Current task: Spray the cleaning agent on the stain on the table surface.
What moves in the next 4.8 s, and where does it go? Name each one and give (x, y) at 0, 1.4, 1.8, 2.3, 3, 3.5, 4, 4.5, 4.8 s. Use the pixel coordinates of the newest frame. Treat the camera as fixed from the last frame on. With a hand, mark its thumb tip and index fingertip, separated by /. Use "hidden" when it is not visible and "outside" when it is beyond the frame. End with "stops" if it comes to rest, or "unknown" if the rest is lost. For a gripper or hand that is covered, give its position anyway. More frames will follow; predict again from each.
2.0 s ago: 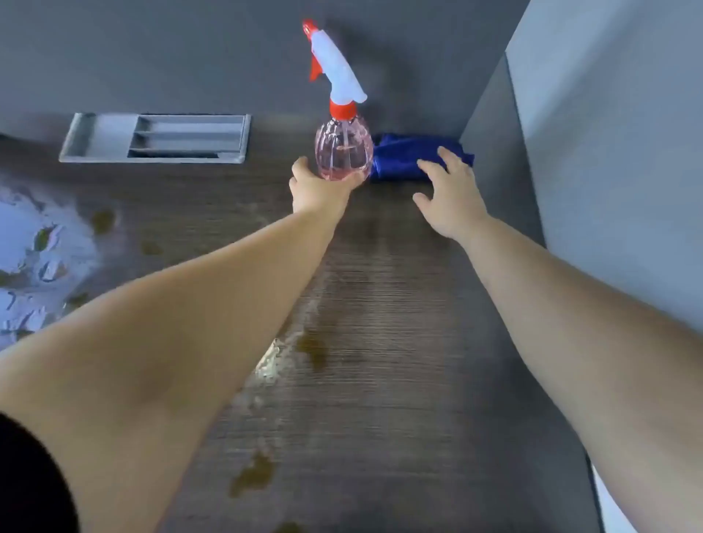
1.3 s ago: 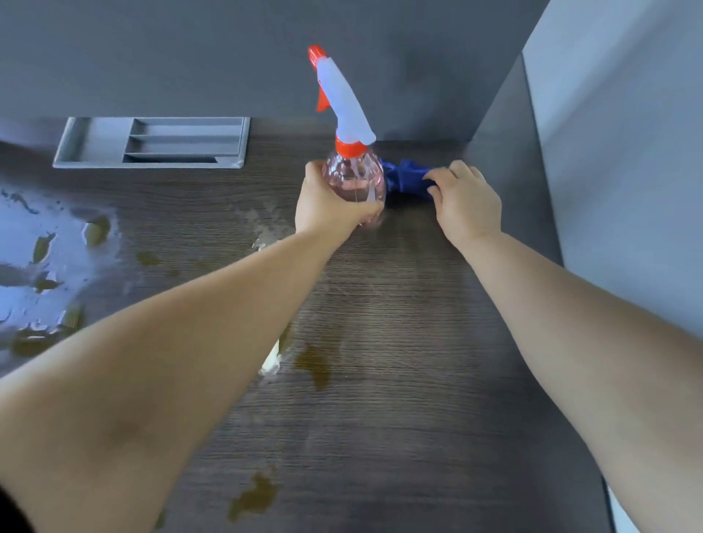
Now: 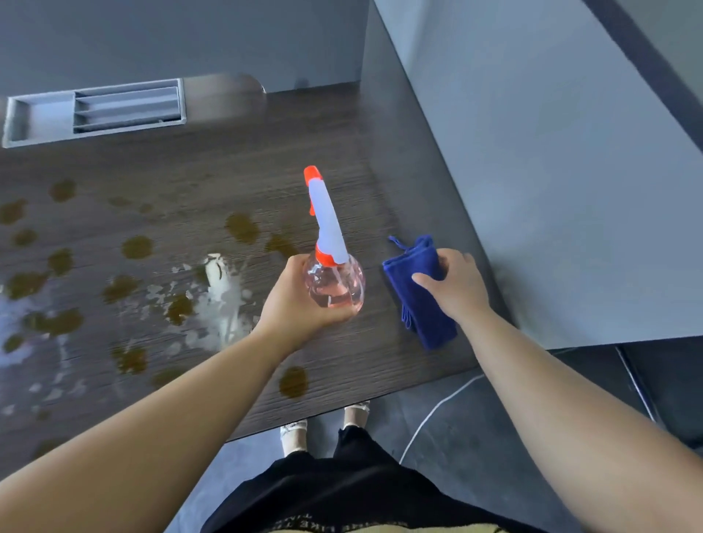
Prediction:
pink spray bottle with white and red trigger head: (334, 275) (345, 283) (361, 281) (448, 335) (463, 388) (468, 346) (479, 399) (485, 425) (479, 385)
left hand: (362, 308)/(326, 262) (370, 318)/(337, 271) (386, 319)/(354, 270) (443, 382)/(440, 330) (399, 323)/(378, 266) (401, 323)/(379, 266) (397, 334)/(379, 267) (397, 327)/(380, 267) (397, 325)/(381, 266)
right hand: (415, 275)/(427, 264) (402, 301)/(406, 305) (402, 262)/(395, 230) (441, 268)/(440, 242) (423, 312)/(419, 308) (437, 265)/(432, 264) (423, 316)/(421, 321) (427, 338)/(427, 333) (428, 302)/(427, 310)

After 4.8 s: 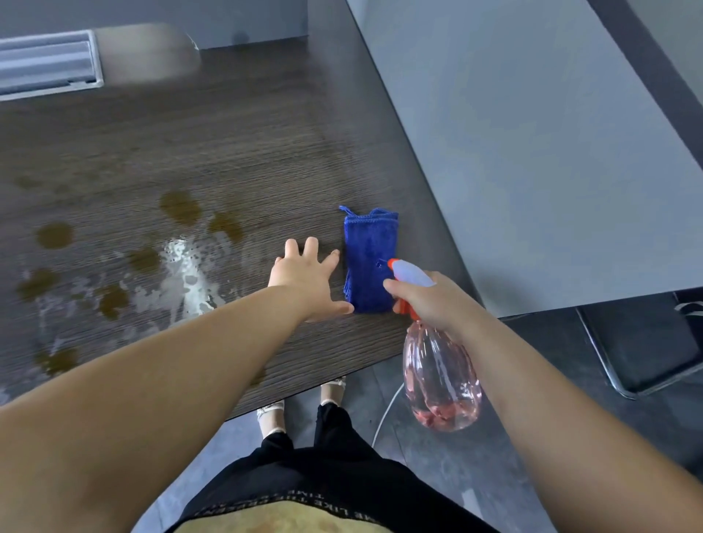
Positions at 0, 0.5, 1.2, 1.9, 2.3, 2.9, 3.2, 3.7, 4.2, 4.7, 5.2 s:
pink spray bottle with white and red trigger head: (437, 358) (421, 332) (423, 398) (425, 328) (443, 360) (433, 403) (449, 399) (435, 339) (437, 349) (422, 195) (377, 137)
left hand: (355, 303)/(338, 242) (355, 302)/(337, 241) (355, 302)/(337, 242) (355, 303)/(337, 241) (356, 304)/(337, 242) (356, 304)/(338, 242) (356, 304)/(338, 243) (355, 303)/(338, 242) (336, 270)/(327, 238) (316, 267)/(308, 199) (315, 263)/(307, 197)
right hand: (384, 278)/(385, 286) (378, 251)/(382, 239) (364, 313)/(365, 320) (379, 245)/(382, 253) (393, 276)/(392, 272) (370, 320)/(379, 330) (388, 319)/(394, 328) (384, 259)/(390, 275) (374, 274)/(385, 284) (407, 123)/(408, 101) (365, 99)/(383, 74)

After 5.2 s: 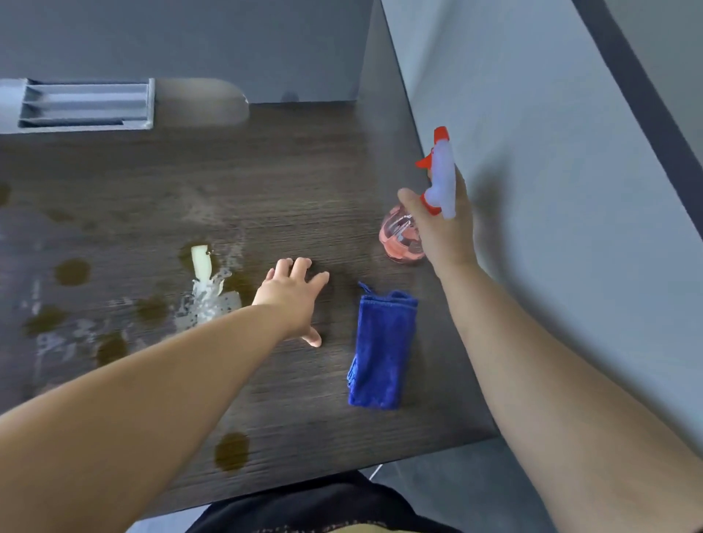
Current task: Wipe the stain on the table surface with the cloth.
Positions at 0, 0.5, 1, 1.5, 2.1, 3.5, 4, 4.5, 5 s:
blue cloth: (382, 349) (382, 349) (407, 342) (338, 338) (263, 321) (197, 262) (189, 283) (239, 311) (289, 328)
left hand: (323, 341)/(327, 267) (323, 343)/(327, 268) (323, 330)/(319, 272) (235, 376)/(227, 325) (187, 357)/(175, 305) (182, 366)/(177, 304) (185, 372)/(177, 304) (182, 368)/(171, 307) (172, 357)/(172, 310)
right hand: (402, 192)/(425, 167) (409, 265)/(440, 247) (413, 321)/(412, 298) (336, 368)/(340, 330) (262, 352)/(265, 319) (206, 284)/(200, 255) (202, 308)/(195, 281) (253, 336)/(244, 308) (293, 356)/(292, 322)

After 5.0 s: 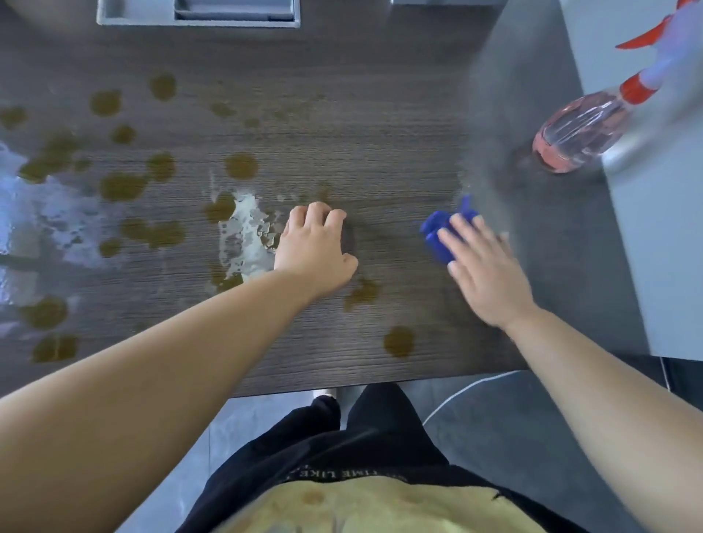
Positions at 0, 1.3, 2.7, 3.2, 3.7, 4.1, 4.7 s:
blue cloth: (450, 233) (382, 283) (399, 273) (412, 245) (389, 231) (353, 230) (338, 162)
left hand: (348, 248)/(341, 206) (358, 378)/(326, 297) (292, 383)/(258, 299) (291, 380)/(257, 297) (292, 380)/(258, 301) (261, 308)/(218, 248) (263, 307)/(209, 243)
right hand: (450, 262)/(441, 233) (390, 317)/(375, 286) (393, 297)/(392, 264) (400, 266)/(406, 233) (374, 250)/(380, 218) (361, 259)/(348, 232) (332, 188)/(328, 157)

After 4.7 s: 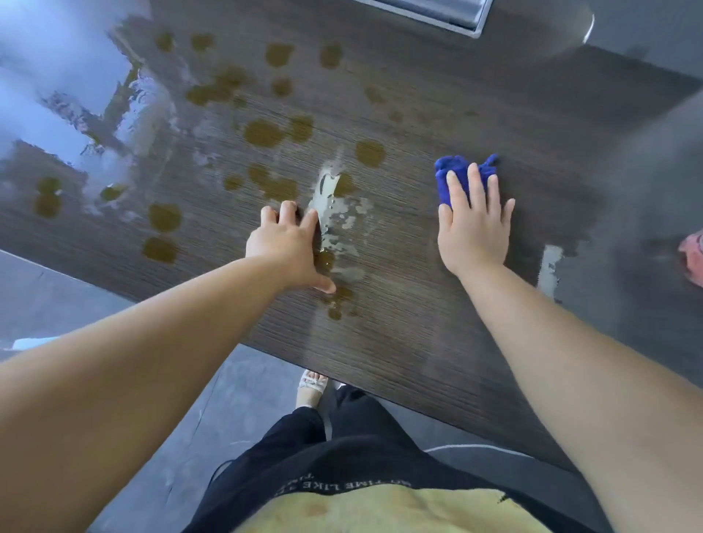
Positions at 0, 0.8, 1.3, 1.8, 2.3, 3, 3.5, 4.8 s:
blue cloth: (462, 184) (374, 249) (352, 275) (336, 278) (350, 280) (275, 274) (239, 277) (276, 205)
left hand: (338, 290)/(313, 212) (338, 288)/(314, 206) (258, 265)/(273, 222) (241, 289)/(260, 236) (242, 292)/(259, 236) (174, 285)/(173, 239) (167, 296)/(170, 240) (163, 293)/(158, 234)
right hand: (445, 206)/(454, 174) (382, 280)/(369, 250) (356, 309)/(349, 277) (336, 313)/(335, 280) (344, 314)/(346, 279) (254, 305)/(269, 272) (229, 311)/(235, 278) (268, 234)/(273, 203)

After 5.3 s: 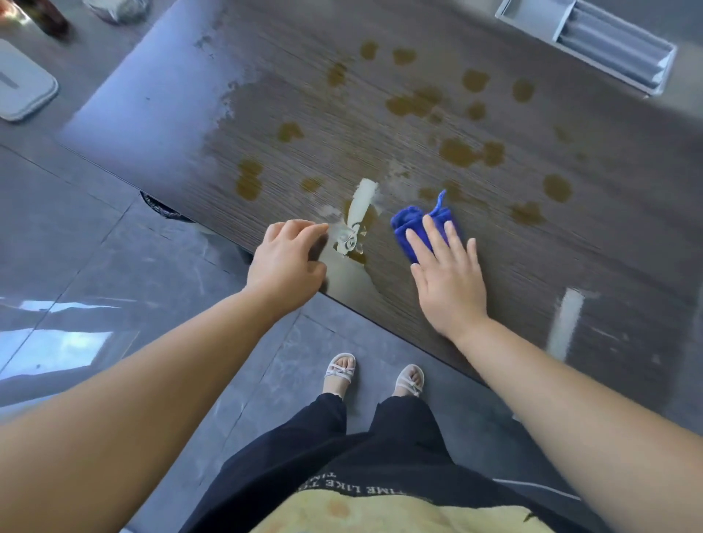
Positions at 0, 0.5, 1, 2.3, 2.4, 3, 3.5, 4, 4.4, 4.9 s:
blue cloth: (421, 231) (401, 192) (427, 201) (477, 214) (521, 175) (581, 189) (607, 184) (648, 186) (602, 200) (572, 189)
left hand: (315, 256)/(323, 218) (308, 255)/(307, 216) (323, 249)/(316, 216) (449, 237)/(448, 196) (457, 234)/(453, 195) (469, 246)/(459, 196) (470, 239)/(455, 203) (534, 233)/(519, 182) (526, 262)/(517, 186) (529, 261)/(518, 184)
right hand: (415, 261)/(412, 230) (396, 222)/(394, 193) (413, 231)/(416, 200) (485, 245)/(471, 219) (512, 200)/(509, 173) (553, 206)/(556, 190) (579, 196)/(595, 173) (624, 202)/(641, 178) (598, 230)/(587, 204) (576, 219)/(561, 197)

